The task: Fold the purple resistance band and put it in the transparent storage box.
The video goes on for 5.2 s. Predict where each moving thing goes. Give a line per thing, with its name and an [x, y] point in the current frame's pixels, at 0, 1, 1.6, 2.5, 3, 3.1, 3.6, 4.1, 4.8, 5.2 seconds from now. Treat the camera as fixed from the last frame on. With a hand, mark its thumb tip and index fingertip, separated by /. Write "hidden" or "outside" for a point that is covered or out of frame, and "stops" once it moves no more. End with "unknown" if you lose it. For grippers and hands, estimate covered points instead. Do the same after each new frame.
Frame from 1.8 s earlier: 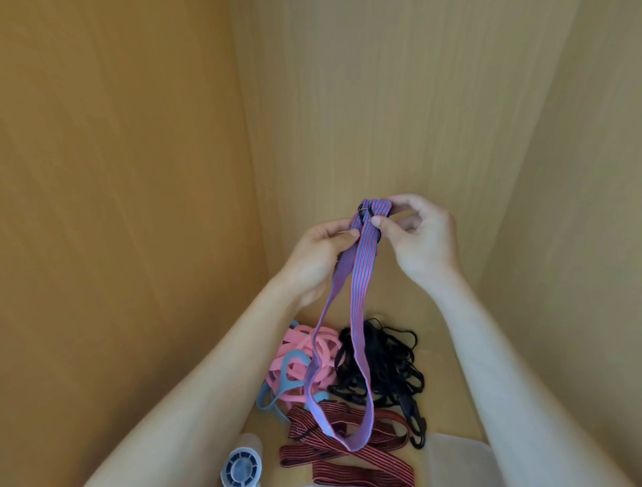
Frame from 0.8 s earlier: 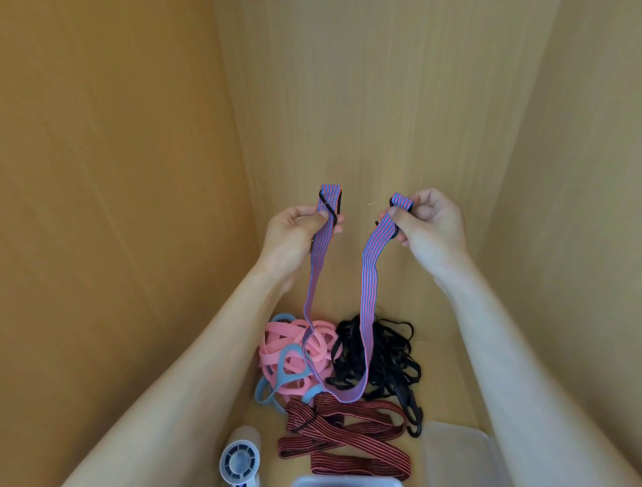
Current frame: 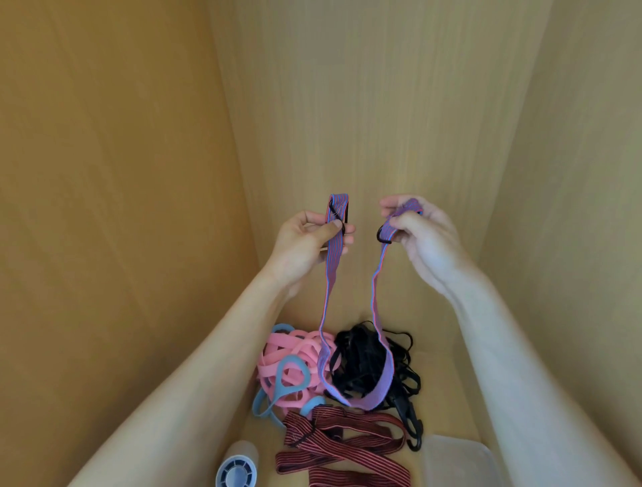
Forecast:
purple striped resistance band: [375, 296] [376, 290] [349, 295] [354, 308] [347, 314] [346, 316] [351, 314] [345, 317] [357, 324] [338, 332]
left hand: [338, 227]/[328, 223] [348, 221]/[334, 217] [359, 233]/[355, 226] [360, 243]/[374, 253] [357, 247]/[373, 265] [355, 248]/[368, 265] [334, 252]/[353, 257] [349, 252]/[363, 242] [316, 227]/[351, 247] [305, 231]/[344, 258]
right hand: [390, 223]/[380, 206] [360, 216]/[377, 198] [349, 208]/[373, 205] [362, 216]/[365, 210] [361, 215]/[365, 208] [359, 217]/[361, 206] [363, 253]/[352, 233] [364, 261]/[365, 248] [366, 288]/[358, 272] [357, 303]/[345, 303]

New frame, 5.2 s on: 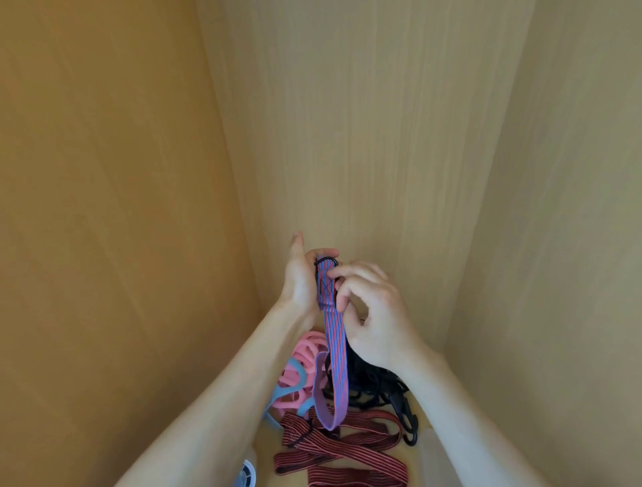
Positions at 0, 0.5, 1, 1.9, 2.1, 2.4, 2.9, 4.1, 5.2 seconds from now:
purple striped resistance band: [335, 331] [327, 339] [327, 348] [351, 305] [347, 311] [342, 318] [362, 276] [348, 318] [353, 359]
left hand: [300, 232]/[339, 258] [320, 241]/[350, 262] [345, 297]/[358, 309] [364, 279]/[364, 293] [362, 280]/[372, 284] [361, 278]/[365, 287] [358, 281]/[366, 285] [311, 246]/[354, 265] [313, 271]/[357, 299]
right hand: [353, 303]/[342, 302] [330, 307]/[333, 286] [365, 279]/[364, 263] [374, 270]/[376, 256] [374, 268]/[379, 249] [364, 278]/[378, 251] [374, 263]/[374, 254] [342, 309]/[335, 289] [369, 342]/[341, 308]

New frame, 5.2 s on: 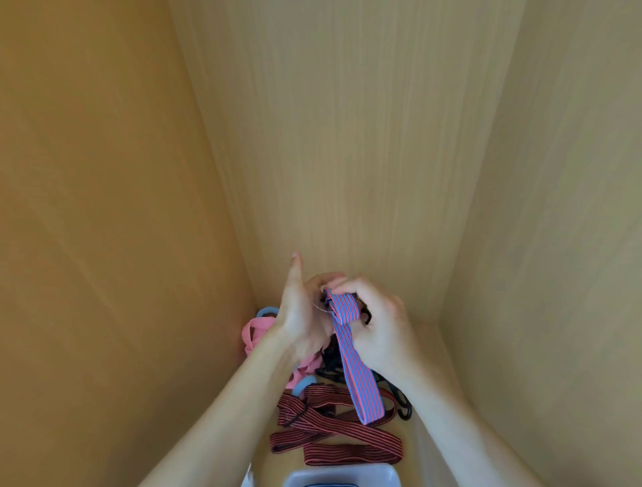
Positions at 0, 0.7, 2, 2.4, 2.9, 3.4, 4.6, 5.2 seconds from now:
purple striped resistance band: [346, 341] [338, 336] [353, 320] [340, 344] [329, 396] [328, 457] outside outside
left hand: [301, 253]/[349, 280] [291, 245]/[340, 273] [343, 329]/[359, 323] [333, 320]/[356, 332] [330, 403]/[344, 379] outside/[324, 431] outside outside
right hand: [362, 324]/[332, 291] [329, 319]/[340, 287] [351, 331]/[355, 297] [349, 357]/[339, 326] [342, 389]/[339, 368] [339, 465]/[331, 422] outside outside

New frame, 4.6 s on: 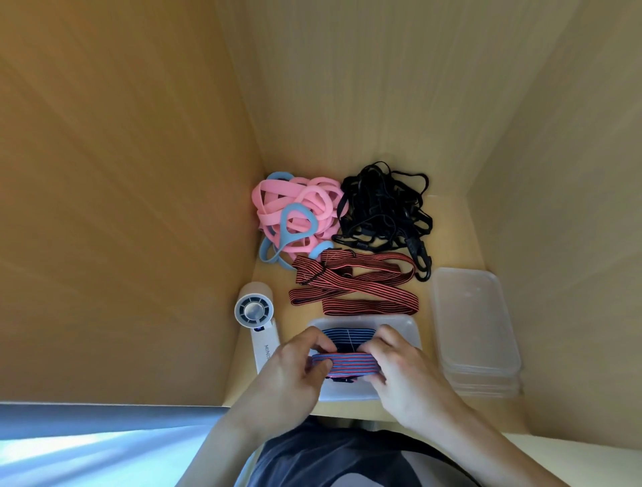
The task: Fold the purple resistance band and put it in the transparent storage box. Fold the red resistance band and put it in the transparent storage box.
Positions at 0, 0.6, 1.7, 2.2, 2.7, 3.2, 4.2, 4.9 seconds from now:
red striped resistance band: [354, 284] [354, 284] [354, 284] [383, 285] [365, 303] [400, 282] [474, 255] [525, 124]
left hand: [326, 358]/[335, 355] [332, 370]/[322, 355] [312, 321]/[316, 326] [301, 323]/[304, 328] [276, 322]/[282, 328] [305, 272]/[321, 266] [336, 219]/[344, 208] [398, 121]/[405, 75]
right hand: [356, 373]/[357, 355] [356, 376]/[369, 367] [358, 280]/[359, 283] [312, 281]/[318, 250] [320, 256]/[323, 255] [352, 224]/[345, 229] [421, 155]/[398, 158] [432, 69]/[407, 74]

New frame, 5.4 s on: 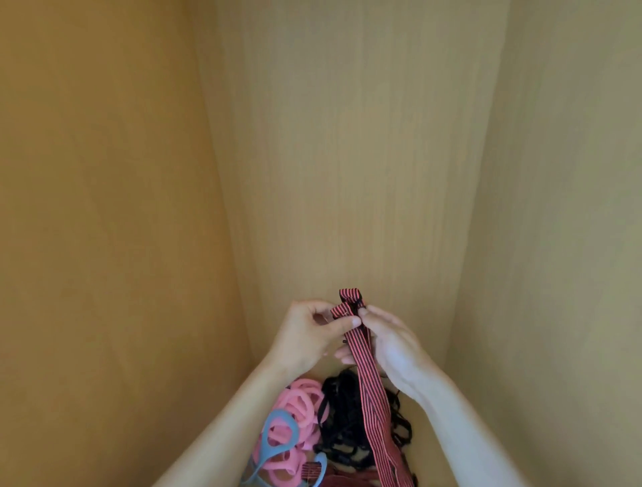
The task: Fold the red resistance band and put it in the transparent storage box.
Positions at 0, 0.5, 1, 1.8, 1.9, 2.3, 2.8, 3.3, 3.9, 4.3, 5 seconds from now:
red striped resistance band: [370, 387] [365, 370] [349, 369] [351, 365] [352, 367] [352, 378] [336, 378] [328, 382] [337, 382] [326, 379] [323, 397]
left hand: [357, 318]/[350, 327] [360, 313]/[348, 302] [351, 287]/[335, 302] [358, 307]/[360, 329] [356, 307]/[372, 329] [345, 308]/[371, 315] [346, 315]/[369, 315] [327, 288]/[365, 322] [303, 297]/[361, 329] [292, 293]/[348, 333] [312, 307]/[350, 346]
right hand: [356, 311]/[340, 315] [355, 338]/[337, 333] [349, 312]/[347, 301] [358, 294]/[360, 284] [360, 293]/[363, 281] [365, 324]/[350, 301] [344, 324]/[349, 293] [337, 341]/[341, 316] [339, 354]/[340, 342] [324, 381]/[323, 361] [330, 366]/[334, 339]

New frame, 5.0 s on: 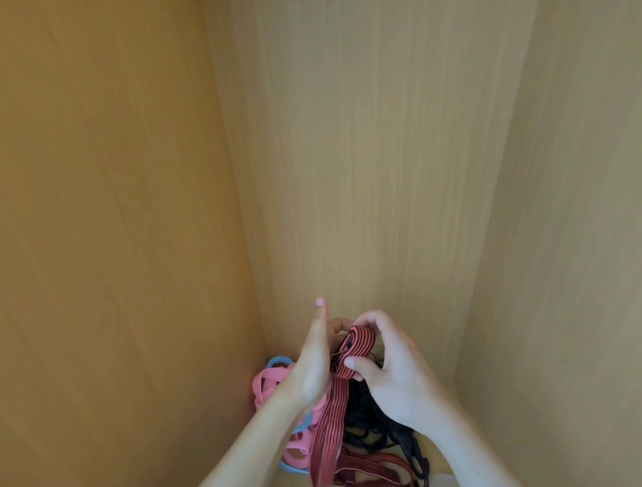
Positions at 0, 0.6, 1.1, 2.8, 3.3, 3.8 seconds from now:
red striped resistance band: [339, 387] [349, 382] [348, 378] [346, 383] [360, 379] [351, 397]
left hand: [327, 296]/[365, 336] [343, 338]/[372, 366] [365, 353]/[371, 367] [332, 337]/[352, 377] unknown
right hand: [346, 356]/[350, 329] [365, 340]/[363, 315] [365, 336]/[372, 309] unknown

